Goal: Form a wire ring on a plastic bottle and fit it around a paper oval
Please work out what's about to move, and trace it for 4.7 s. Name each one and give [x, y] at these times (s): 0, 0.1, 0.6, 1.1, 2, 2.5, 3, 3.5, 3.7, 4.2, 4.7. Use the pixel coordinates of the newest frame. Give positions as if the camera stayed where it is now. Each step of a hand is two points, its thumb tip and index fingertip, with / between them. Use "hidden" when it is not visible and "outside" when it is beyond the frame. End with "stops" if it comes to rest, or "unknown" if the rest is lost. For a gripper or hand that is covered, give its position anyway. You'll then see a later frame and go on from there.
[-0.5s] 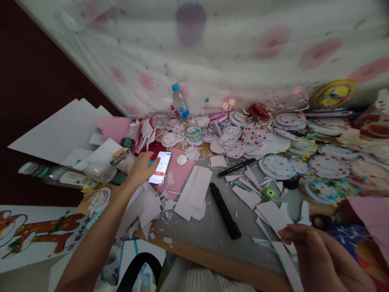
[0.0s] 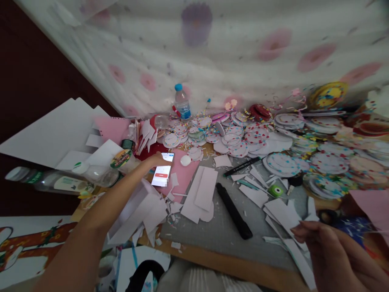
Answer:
thin white-coated wire: hidden hidden [283, 232] [227, 248] [258, 240] [217, 238] [216, 245] [213, 241] stops
left hand: [173, 165]/[164, 161] [172, 164]/[165, 161] [175, 161]/[167, 161] [227, 243]/[234, 247] [149, 213]/[156, 209] [204, 241]/[209, 249] [214, 244]/[218, 271] [210, 234]/[211, 249] [209, 233]/[211, 250] [203, 236]/[201, 257] [207, 237]/[210, 251]

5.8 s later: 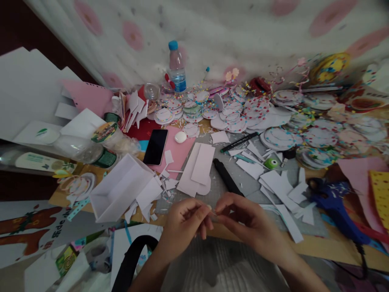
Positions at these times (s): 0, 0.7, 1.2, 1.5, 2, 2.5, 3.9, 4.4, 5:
thin white-coated wire: [213, 213] [218, 223] [217, 194] [212, 215] [218, 221] [230, 220] [226, 216] [228, 207] [226, 199]
left hand: [211, 204]/[212, 218] [218, 215]/[214, 233] [191, 198]/[198, 208] [199, 217]/[212, 218] [207, 210]/[215, 223] [214, 220]/[230, 222] [220, 210]/[212, 218] [214, 215]/[217, 213] [200, 209]/[197, 224]
right hand: [216, 213]/[217, 215] [230, 232]/[218, 239] [275, 206]/[285, 200] [247, 227]/[232, 224] [233, 210]/[225, 213] [235, 210]/[232, 219] [247, 211]/[247, 220] [246, 198]/[240, 197] [248, 196]/[243, 196]

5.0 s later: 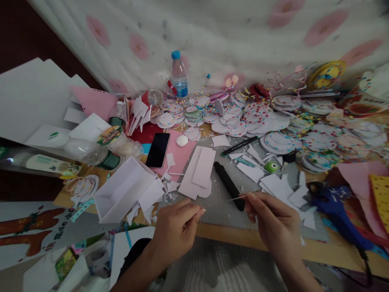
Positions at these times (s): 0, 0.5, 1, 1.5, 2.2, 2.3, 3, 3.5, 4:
thin white-coated wire: [226, 201] [195, 178] [223, 196] [237, 234] [229, 289] [222, 289] [222, 267] [206, 227] [185, 184]
left hand: [201, 211]/[198, 225] [181, 202]/[186, 201] [210, 209]/[217, 202] [221, 243]/[230, 240] outside [211, 289]/outside [209, 271]/[218, 280] [195, 232]/[201, 237] [177, 190]/[179, 194]
right hand: [247, 198]/[243, 198] [295, 184]/[293, 188] [228, 192]/[225, 197] [232, 223]/[233, 227] [234, 286]/outside [231, 288]/outside [229, 266]/[232, 274] [219, 216]/[219, 224] [241, 157]/[248, 172]

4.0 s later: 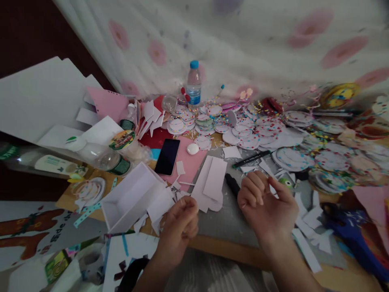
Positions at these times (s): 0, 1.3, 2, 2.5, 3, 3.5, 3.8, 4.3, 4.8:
thin white-coated wire: [204, 199] [238, 211] [231, 206] [230, 196] [227, 212] [235, 202] [237, 200] [219, 208] [232, 218]
left hand: [197, 206]/[197, 209] [231, 196]/[235, 210] [226, 198]/[236, 205] [197, 195]/[203, 203] [215, 212]/[219, 213] [225, 215]/[222, 223] [226, 220]/[221, 231] [220, 214]/[222, 224] [229, 215]/[234, 223]
right hand: [269, 177]/[275, 194] [241, 219]/[239, 217] [245, 214]/[234, 212] [267, 221]/[255, 212] [238, 218]/[229, 218] [242, 210]/[236, 219] [241, 205]/[239, 218] [221, 207]/[222, 219] [241, 220]/[240, 226]

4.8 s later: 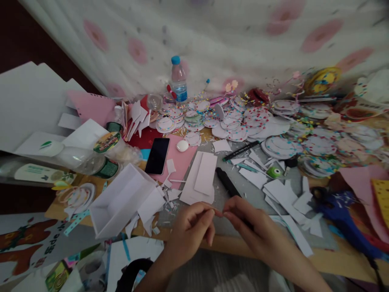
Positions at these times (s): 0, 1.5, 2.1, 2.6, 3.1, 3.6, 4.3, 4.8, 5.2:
thin white-coated wire: [218, 212] [217, 213] [217, 212] [215, 210] [218, 213] [218, 212] [216, 214] [220, 237] outside
left hand: [214, 209]/[221, 217] [218, 211]/[215, 220] [218, 208]/[214, 218] [216, 206]/[211, 214] [220, 212]/[214, 220] [217, 210]/[216, 218] [215, 210]/[214, 223] [215, 231]/[215, 250] outside
right hand: [228, 213]/[227, 219] [226, 217]/[218, 215] [225, 214]/[217, 214] [224, 213]/[213, 210] [222, 214]/[216, 216] [224, 215]/[218, 215] [227, 219]/[214, 216] [237, 240]/[225, 246] outside

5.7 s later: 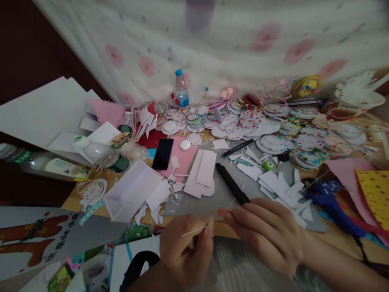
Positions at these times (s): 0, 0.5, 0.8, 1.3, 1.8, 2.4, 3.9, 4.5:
thin white-coated wire: [210, 221] [227, 234] [238, 255] [223, 213] [220, 215] [225, 213] [223, 217] [221, 201]
left hand: [206, 222]/[214, 222] [214, 242]/[216, 241] [218, 251]/[231, 257] [214, 218]/[218, 219] [212, 222]/[218, 213] [218, 222]/[226, 210] [214, 221]/[212, 235] [211, 205]/[217, 200]
right hand: [233, 221]/[234, 233] [238, 229]/[235, 220] [247, 258]/[243, 255] [227, 207]/[229, 212] [232, 216]/[223, 213] [236, 212]/[230, 216] [240, 216]/[230, 217] [231, 198]/[228, 207]

